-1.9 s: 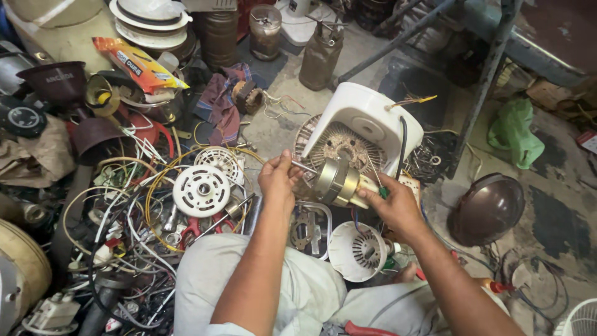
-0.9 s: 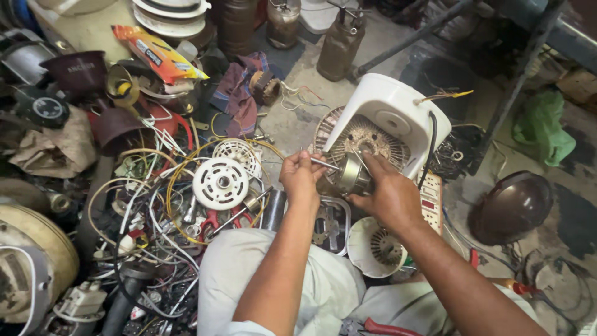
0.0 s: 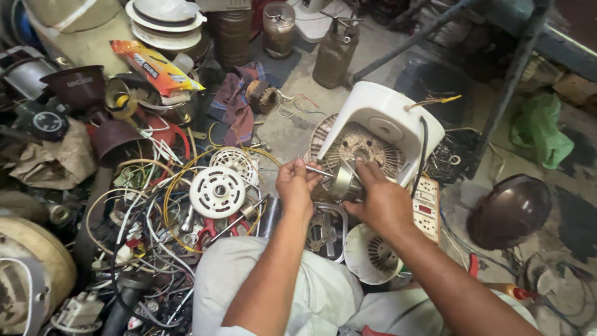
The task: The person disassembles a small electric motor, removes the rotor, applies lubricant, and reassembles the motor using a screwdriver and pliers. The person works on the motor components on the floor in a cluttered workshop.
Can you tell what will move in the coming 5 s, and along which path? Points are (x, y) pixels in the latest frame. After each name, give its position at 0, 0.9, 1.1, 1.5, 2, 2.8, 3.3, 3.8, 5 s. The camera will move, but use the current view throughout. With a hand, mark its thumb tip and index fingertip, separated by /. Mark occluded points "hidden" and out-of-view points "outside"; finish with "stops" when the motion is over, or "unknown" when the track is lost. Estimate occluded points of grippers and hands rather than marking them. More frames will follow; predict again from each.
small metal electric motor with shaft: (345, 181) (347, 172) (353, 171) (371, 172) (361, 179) (377, 181) (358, 173) (360, 178) (369, 180)
red-handled pliers: (369, 332) (369, 332) (369, 332) (369, 332) (369, 332) (404, 315) (413, 197) (389, 210) (427, 228)
green-handled screwdriver: (356, 175) (359, 161) (378, 173) (405, 186) outside hidden hidden hidden hidden
left hand: (299, 161)/(302, 161) (318, 165)/(321, 157) (323, 153)/(328, 150) (369, 131)/(363, 133) (367, 134)/(367, 134) (376, 153)/(378, 141) (355, 138)/(362, 128) (379, 147)/(382, 141) (382, 202)/(344, 160)
right hand: (346, 208)/(360, 160) (350, 196)/(360, 151) (353, 194)/(371, 152) (378, 186)/(396, 167) outside (402, 300)/(399, 294) (413, 196)/(413, 182) (381, 180)/(379, 176) (416, 250)/(441, 203)

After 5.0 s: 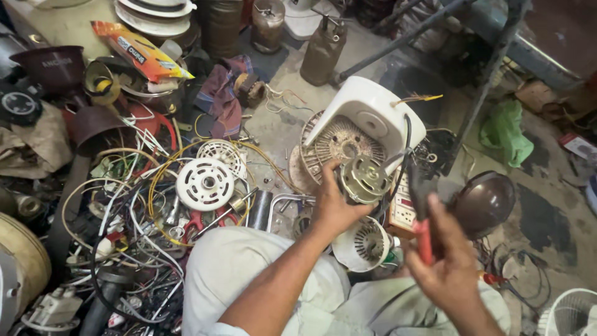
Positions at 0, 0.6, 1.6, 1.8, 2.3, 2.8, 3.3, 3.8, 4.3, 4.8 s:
small metal electric motor with shaft: (362, 181) (361, 187) (363, 186) (365, 187) (366, 189) (370, 196) (372, 210) (371, 205) (365, 200) (370, 202)
red-handled pliers: (422, 229) (403, 235) (375, 334) stops
left hand: (374, 204)/(338, 161) (375, 210)/(344, 166) (376, 210)/(347, 166) (376, 211)/(346, 164) (376, 216)/(349, 167) (378, 223)/(355, 172) (368, 238)/(359, 182) (371, 234)/(356, 177) (370, 230)/(351, 174) (372, 232)/(357, 176)
right hand: (409, 250)/(435, 205) (405, 257)/(410, 203) (415, 178)/(412, 157) (401, 157)/(395, 149) (407, 164)/(415, 166) (409, 177)/(416, 180) (431, 202)/(426, 195) (426, 192)/(438, 186) (418, 186)/(435, 197) (418, 196)/(428, 194)

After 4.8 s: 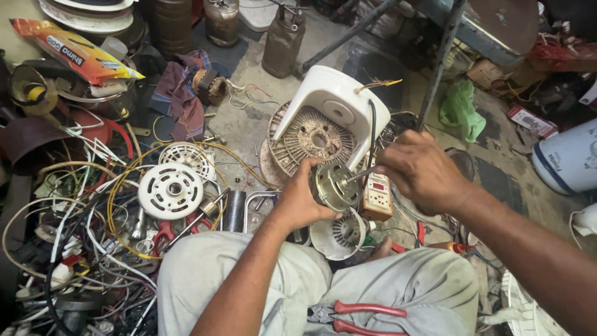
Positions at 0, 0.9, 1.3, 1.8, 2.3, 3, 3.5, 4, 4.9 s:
small metal electric motor with shaft: (335, 186) (334, 184) (336, 183) (334, 183) (337, 189) (323, 182) (328, 188) (327, 187) (316, 174)
red-handled pliers: (354, 317) (354, 317) (354, 317) (354, 317) (354, 317) (354, 317) (354, 317) (354, 317) (369, 296)
left hand: (340, 215)/(319, 161) (339, 215)/(318, 160) (341, 214)/(318, 159) (340, 213)/(316, 160) (340, 211)/(321, 169) (325, 188)/(323, 164) (318, 173)/(330, 166) (320, 173)/(330, 168) (292, 164)/(304, 149)
right hand: (378, 173)/(387, 170) (377, 166)/(387, 162) (379, 154)/(392, 161) (375, 157)/(383, 156) (367, 136)/(360, 135) (341, 126)/(333, 114) (334, 127)/(326, 124) (342, 111)/(342, 115) (377, 310)/(363, 279)

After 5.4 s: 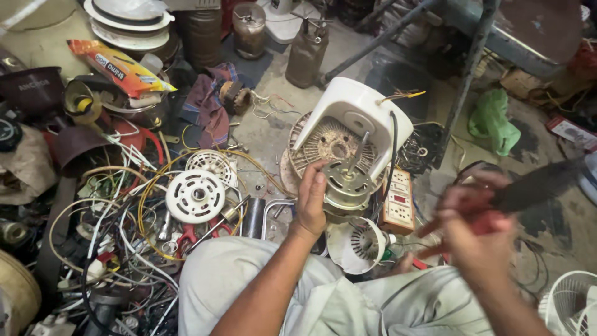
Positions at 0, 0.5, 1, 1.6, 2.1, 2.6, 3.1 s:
small metal electric motor with shaft: (346, 189) (343, 193) (352, 199) (363, 198) (365, 197) (361, 198) (355, 205)
red-handled pliers: (485, 213) (410, 243) (376, 324) stops
left hand: (318, 176)/(330, 164) (316, 175)/(327, 166) (324, 175)/(343, 174) (339, 179)/(347, 172) (371, 223)/(353, 170) (361, 225)/(352, 177) (354, 237)/(353, 181)
right hand: (419, 226)/(435, 192) (409, 260)/(412, 241) (403, 180)/(397, 160) (386, 150)/(396, 157) (410, 148)/(412, 152) (407, 154)/(396, 153) (417, 186)/(422, 187)

